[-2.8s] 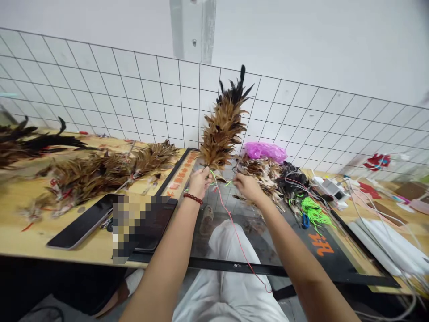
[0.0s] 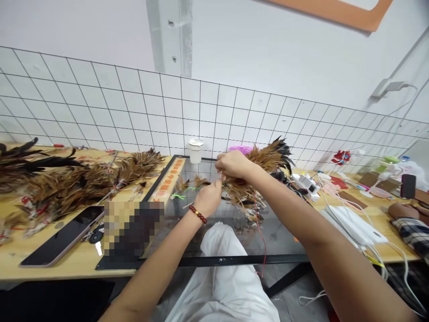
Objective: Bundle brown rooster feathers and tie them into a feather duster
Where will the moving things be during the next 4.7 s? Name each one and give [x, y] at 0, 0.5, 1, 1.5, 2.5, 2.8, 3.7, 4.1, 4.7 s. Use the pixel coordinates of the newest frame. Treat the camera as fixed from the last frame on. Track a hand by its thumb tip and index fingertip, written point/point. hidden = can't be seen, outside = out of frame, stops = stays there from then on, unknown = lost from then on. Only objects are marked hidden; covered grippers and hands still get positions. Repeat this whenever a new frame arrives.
brown and black feather duster: [261, 161] [261, 176] [252, 127] [223, 129] [182, 132] [198, 143] [208, 141] [217, 147] [247, 161]
red binding string: [259, 224] [275, 189] [371, 250] [246, 226] [215, 221] [220, 228] [223, 228] [246, 223] [253, 228]
left hand: [223, 192]/[223, 186] [210, 189]/[219, 179] [209, 169]/[206, 171] [212, 175]/[206, 181] [187, 177]/[184, 181] [196, 177]/[195, 183] [206, 177]/[203, 183] [210, 183]/[208, 186] [219, 192]/[217, 183]
right hand: [222, 169]/[222, 171] [261, 148]/[261, 150] [277, 177]/[277, 172] [215, 186]/[217, 182] [210, 177]/[206, 177] [205, 184]/[201, 187] [214, 177]/[214, 174] [215, 184]/[215, 187] [215, 177]/[213, 177]

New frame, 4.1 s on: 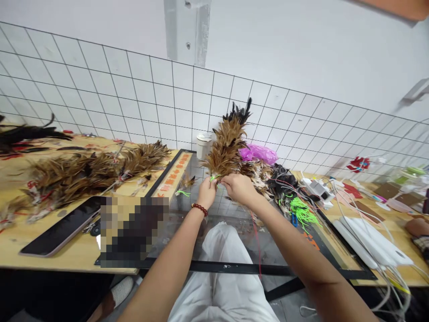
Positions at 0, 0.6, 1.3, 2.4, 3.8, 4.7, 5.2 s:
brown and black feather duster: [228, 143] [260, 161] [259, 177] [129, 104] [217, 133] [231, 143] [235, 146]
red binding string: [255, 228] [261, 234] [328, 177] [199, 221] [239, 231] [258, 237] [261, 238]
left hand: [218, 181]/[215, 184] [227, 192]/[225, 182] [206, 192]/[205, 193] [162, 169]/[167, 168] [216, 175]/[211, 181] [220, 183]/[214, 185] [219, 183]/[220, 186]
right hand: [224, 183]/[223, 186] [224, 175]/[222, 175] [307, 159]/[310, 161] unknown

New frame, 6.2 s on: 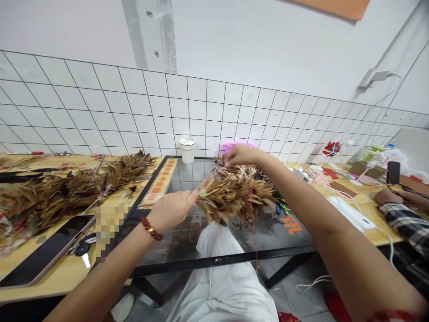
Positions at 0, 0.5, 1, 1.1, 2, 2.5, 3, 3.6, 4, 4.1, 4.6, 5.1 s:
brown and black feather duster: [238, 194] [237, 177] [233, 97] [237, 102] [221, 128] [220, 130] [245, 137] [232, 131] [250, 179] [252, 182] [212, 112] [192, 115]
red binding string: [253, 206] [337, 236] [254, 225] [260, 212] [244, 204] [244, 195] [239, 197] [225, 202] [301, 160] [300, 165] [293, 197] [247, 191]
left hand: [193, 203]/[198, 196] [171, 193]/[167, 197] [219, 157]/[213, 163] [227, 158]/[221, 164] [215, 161]/[220, 164] [219, 162]/[218, 169] [219, 170]/[220, 174] [205, 162]/[206, 168] [199, 169]/[189, 173] [200, 173]/[190, 176] [198, 154]/[198, 164] [183, 154]/[191, 155]
right hand: [228, 168]/[228, 168] [318, 213]/[320, 213] [276, 199]/[269, 194] [254, 179]/[249, 173] [233, 167]/[234, 172] [233, 161]/[235, 167] [218, 160]/[216, 166] [221, 190]/[214, 187] [294, 152]/[298, 158] unknown

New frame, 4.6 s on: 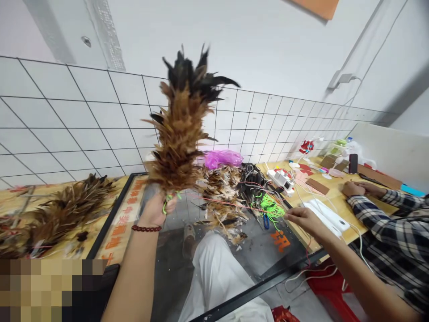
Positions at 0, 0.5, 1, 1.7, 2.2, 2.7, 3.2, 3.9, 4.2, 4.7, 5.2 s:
brown and black feather duster: [182, 127] [155, 133] [162, 124] [160, 127] [160, 129] [158, 130] [153, 127] [161, 128] [160, 127] [162, 130] [172, 131]
red binding string: [282, 215] [233, 212] [208, 222] [210, 226] [209, 226] [209, 226] [207, 224] [208, 222] [206, 220] [206, 215] [213, 218]
left hand: [170, 184]/[172, 195] [150, 186]/[161, 186] [155, 183]/[162, 185] [160, 181]/[167, 184] [160, 181]/[165, 184] [159, 181]/[159, 187] [158, 180]/[159, 185] [163, 181]/[163, 185] [163, 180]/[163, 186] [165, 180]/[169, 185] [176, 179]/[180, 182]
right hand: [283, 215]/[287, 222] [274, 222]/[275, 228] [239, 218]/[235, 212] [237, 223]/[228, 222] [241, 205]/[240, 206] [233, 209]/[231, 209] [232, 204]/[224, 201] [230, 196]/[225, 191] [227, 188]/[225, 189] [222, 196]/[214, 194] [226, 192]/[217, 188]

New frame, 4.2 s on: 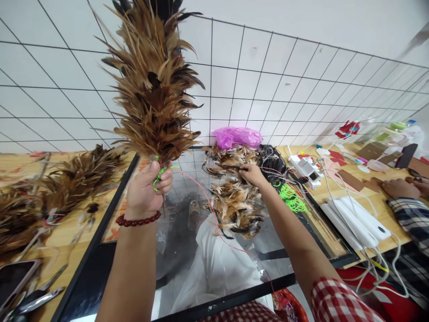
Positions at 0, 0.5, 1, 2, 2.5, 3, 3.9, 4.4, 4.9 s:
brown and black feather duster: [154, 85] [158, 92] [172, 95] [179, 71] [223, 96] [233, 114] [195, 132] [167, 168] [171, 188]
red binding string: [214, 215] [215, 207] [223, 211] [234, 203] [248, 220] [255, 236] [235, 271] [220, 266] [216, 264]
left hand: [162, 163]/[163, 169] [166, 162]/[171, 168] [180, 161]/[185, 165] [192, 149]/[198, 153] [217, 158]/[212, 165] [230, 176]/[226, 178] [192, 198]/[194, 203] [169, 219]/[163, 228] [160, 229]/[154, 231]
right hand: [240, 173]/[237, 173] [233, 181]/[225, 178] [237, 177]/[228, 171] [239, 175]/[230, 172] [225, 169]/[221, 171] [241, 171]/[238, 176] [219, 208]/[217, 210] [191, 236]/[186, 241] [198, 248]/[193, 246]

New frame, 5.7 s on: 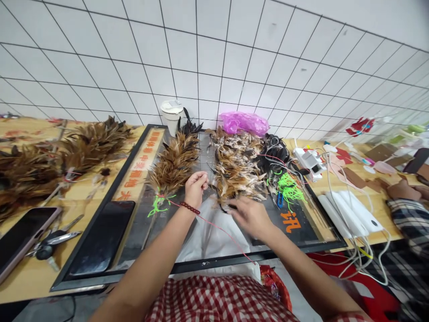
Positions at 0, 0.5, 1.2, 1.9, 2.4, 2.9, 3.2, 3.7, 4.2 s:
small bunch of brown feathers: [209, 184] [214, 177] [213, 174] [217, 177] [221, 184] [211, 170] [212, 171] [214, 173] [218, 179]
left hand: [208, 176]/[206, 175] [214, 178]/[213, 178] [216, 177]/[214, 181] [219, 179]/[217, 182] [223, 188]/[224, 190] [215, 176]/[211, 181] [216, 177]/[212, 181] [217, 177]/[214, 181] [219, 179]/[216, 184]
right hand: [226, 218]/[225, 208] [227, 183]/[229, 187] [227, 189]/[221, 189] [227, 182]/[222, 183] [227, 187]/[223, 187] [233, 182]/[229, 181] [228, 189]/[225, 189] [234, 176]/[233, 177] [232, 177]/[231, 176]

